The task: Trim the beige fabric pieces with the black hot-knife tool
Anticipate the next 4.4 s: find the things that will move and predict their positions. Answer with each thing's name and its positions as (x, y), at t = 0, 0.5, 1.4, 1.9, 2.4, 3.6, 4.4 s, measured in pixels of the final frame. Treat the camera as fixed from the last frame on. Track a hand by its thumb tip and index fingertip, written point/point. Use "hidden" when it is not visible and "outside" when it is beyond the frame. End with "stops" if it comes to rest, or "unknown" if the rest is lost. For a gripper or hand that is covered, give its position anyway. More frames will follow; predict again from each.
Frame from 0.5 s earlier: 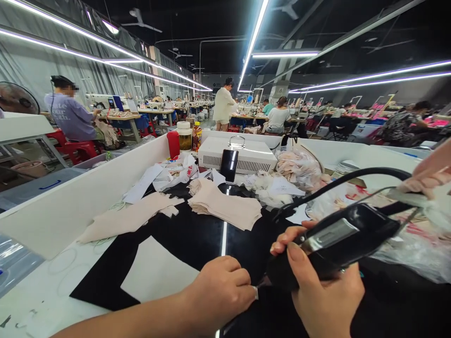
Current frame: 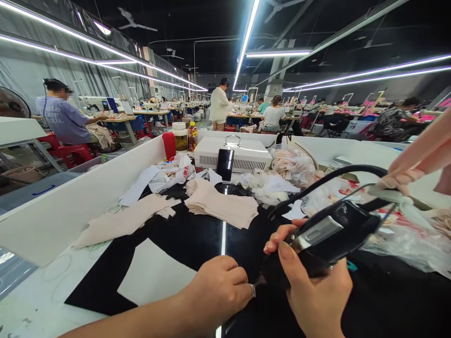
black hot-knife tool: (326, 239) (329, 246) (337, 252) (330, 255) (325, 258) (315, 245) (313, 250)
seamed beige fabric piece: (178, 280) (177, 280) (183, 282) stops
left hand: (252, 284)/(241, 298) (253, 288)/(246, 295) (233, 291)/(233, 297) (239, 292)/(239, 297) (235, 297)/(234, 307) (237, 296)/(233, 307) (236, 298)/(231, 311)
right hand: (274, 235)/(294, 227) (280, 244)/(298, 235) (284, 243)/(304, 238) (285, 244)/(308, 238) (283, 246)/(307, 236) (269, 232)/(294, 226) (270, 243)/(292, 232)

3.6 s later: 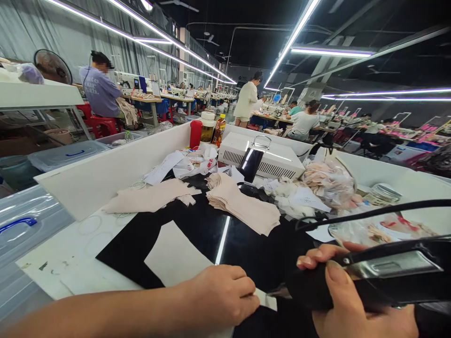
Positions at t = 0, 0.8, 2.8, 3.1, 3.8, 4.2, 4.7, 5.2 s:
black hot-knife tool: (373, 277) (373, 283) hidden hidden (367, 276) (354, 264) (353, 290) (345, 287)
left hand: (248, 297)/(243, 306) (246, 298)/(239, 309) (253, 324)/(258, 303) (248, 318)/(256, 305) (249, 315)/(255, 306) (253, 309)/(255, 308) outside/(244, 299) (249, 332)/(246, 304)
right hand: (314, 248)/(340, 248) (315, 260)/(339, 254) unknown

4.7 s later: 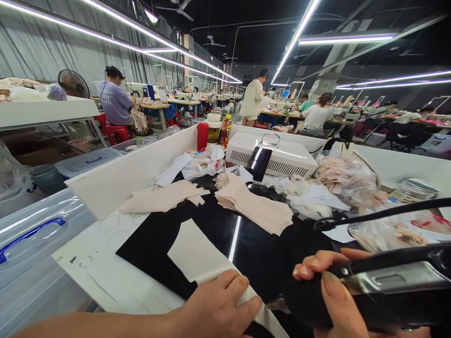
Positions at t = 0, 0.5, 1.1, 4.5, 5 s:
black hot-knife tool: (373, 289) (364, 287) (350, 269) hidden hidden
left hand: outside/(256, 298) (263, 331)/(259, 304) (252, 307)/(256, 305) (257, 327)/(250, 333) (243, 311)/(250, 315)
right hand: (310, 263)/(337, 259) (312, 268)/(331, 259) (294, 245)/(319, 245) unknown

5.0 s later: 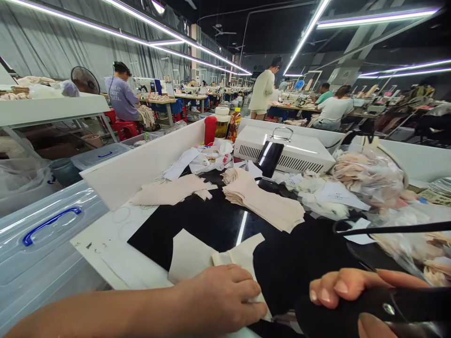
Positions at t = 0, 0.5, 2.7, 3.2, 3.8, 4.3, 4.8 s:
black hot-knife tool: hidden (375, 301) (353, 283) (345, 267) (354, 278) (358, 280) (351, 280)
seamed beige fabric piece: (217, 263) (218, 262) (214, 274) (216, 272) (223, 288) stops
left hand: (250, 305)/(257, 309) (249, 301)/(262, 308) (260, 321)/(257, 302) (261, 318)/(254, 303) (250, 282)/(255, 283) (240, 265)/(253, 273) (244, 293)/(253, 284)

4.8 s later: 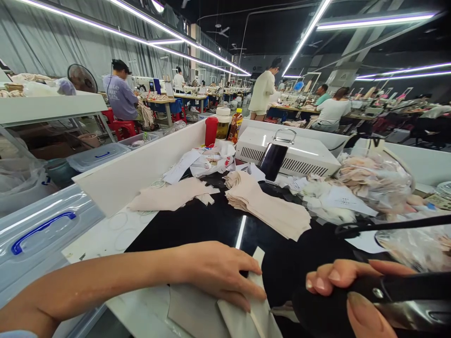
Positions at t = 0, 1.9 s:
black hot-knife tool: (377, 305) (365, 274)
left hand: (251, 308)/(259, 298) outside/(268, 308)
right hand: (336, 283)/(361, 267) (312, 245)/(346, 243)

